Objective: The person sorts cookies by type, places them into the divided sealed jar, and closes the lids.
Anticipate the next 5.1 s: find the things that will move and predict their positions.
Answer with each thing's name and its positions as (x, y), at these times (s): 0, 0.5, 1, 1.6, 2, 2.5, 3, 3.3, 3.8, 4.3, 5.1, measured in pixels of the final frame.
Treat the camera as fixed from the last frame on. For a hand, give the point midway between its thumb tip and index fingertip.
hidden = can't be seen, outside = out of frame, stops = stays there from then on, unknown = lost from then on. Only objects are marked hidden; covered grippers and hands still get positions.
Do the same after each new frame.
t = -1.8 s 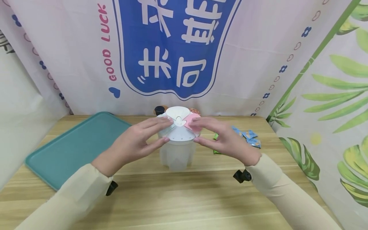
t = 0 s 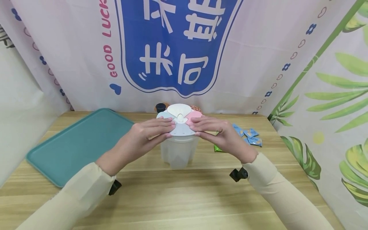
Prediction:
green cookie packet: (220, 133) (220, 133) (220, 133) (220, 133) (220, 133) (220, 133) (220, 133) (220, 132) (221, 132) (221, 132) (226, 125)
left hand: (168, 134) (168, 130) (169, 126) stops
right hand: (189, 133) (189, 124) (188, 116) (188, 115) (192, 113) (216, 117) (217, 128) (216, 129) (216, 128) (217, 126) (223, 119)

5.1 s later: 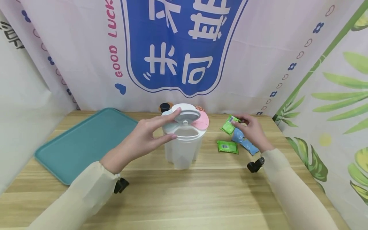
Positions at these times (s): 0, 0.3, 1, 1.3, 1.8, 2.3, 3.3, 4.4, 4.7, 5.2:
green cookie packet: (231, 125) (230, 119) (203, 115) (194, 120) (185, 125) (184, 132) (182, 159) stops
right hand: (227, 119) (227, 113) (204, 110) (192, 117) (182, 122) (183, 131) (188, 132) (219, 143) stops

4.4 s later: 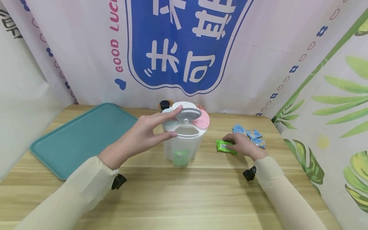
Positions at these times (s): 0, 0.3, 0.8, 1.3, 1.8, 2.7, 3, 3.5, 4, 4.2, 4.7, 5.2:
green cookie packet: (225, 147) (226, 147) (227, 148) (229, 145) (227, 139) (215, 109) (200, 113) (191, 124) (190, 128) (188, 131) (186, 145) (185, 151)
right hand: (218, 143) (217, 142) (220, 143) (221, 139) (222, 132) (217, 105) (203, 112) (191, 123) (189, 127) (188, 130) (187, 134) (193, 123)

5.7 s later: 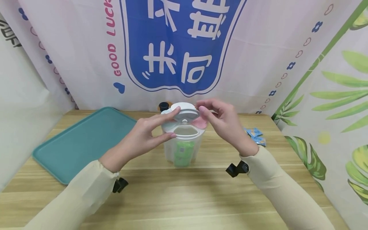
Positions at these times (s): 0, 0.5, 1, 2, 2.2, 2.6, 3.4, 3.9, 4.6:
left hand: (172, 124) (172, 123) (174, 124) (173, 131) (173, 132) (173, 132) (157, 119) (149, 139) (155, 141)
right hand: (193, 108) (189, 114) (190, 124) (190, 135) (189, 135) (189, 137) (206, 110) (198, 113) (198, 118)

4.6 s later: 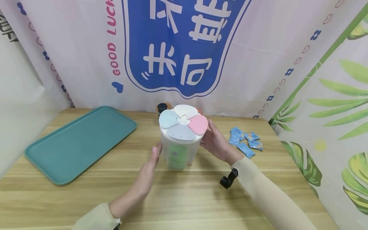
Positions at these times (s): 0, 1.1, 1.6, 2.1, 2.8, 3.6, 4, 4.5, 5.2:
left hand: (153, 143) (154, 129) (153, 122) (152, 122) (163, 121) (167, 139) (167, 138) (169, 135) (169, 130)
right hand: (197, 120) (203, 141) (201, 147) (201, 146) (200, 128) (189, 139) (190, 137) (189, 131) (189, 122)

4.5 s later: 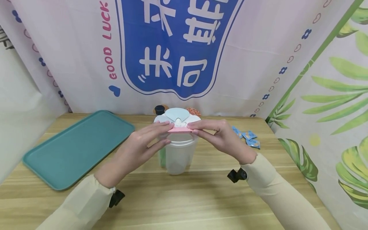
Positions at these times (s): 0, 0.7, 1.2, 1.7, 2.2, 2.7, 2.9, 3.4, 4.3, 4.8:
right hand: (186, 131) (185, 123) (185, 121) (200, 114) (224, 132) (236, 144) (235, 145) (235, 146) (236, 150) (230, 142)

